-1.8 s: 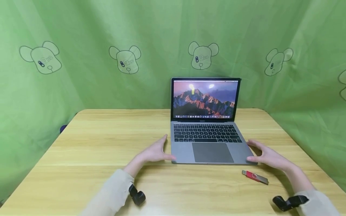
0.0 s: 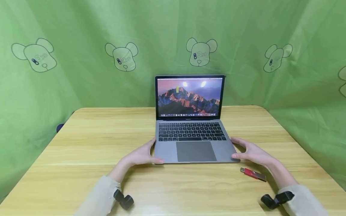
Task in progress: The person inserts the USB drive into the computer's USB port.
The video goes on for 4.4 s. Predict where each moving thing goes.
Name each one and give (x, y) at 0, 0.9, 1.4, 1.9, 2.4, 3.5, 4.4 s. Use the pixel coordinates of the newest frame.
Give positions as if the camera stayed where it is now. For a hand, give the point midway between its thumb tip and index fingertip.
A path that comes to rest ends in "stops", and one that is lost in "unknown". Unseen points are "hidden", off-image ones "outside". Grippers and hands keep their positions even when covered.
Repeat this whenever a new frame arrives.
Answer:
red and silver USB drive: (253, 174) (253, 174) (253, 174) (253, 174) (253, 174) (253, 174) (276, 162)

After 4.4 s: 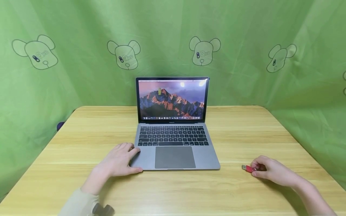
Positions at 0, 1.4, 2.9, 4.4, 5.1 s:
red and silver USB drive: (254, 170) (240, 140) (219, 130) (217, 132) (216, 132)
right hand: (258, 170) (244, 140) (224, 130) (223, 131) (222, 131)

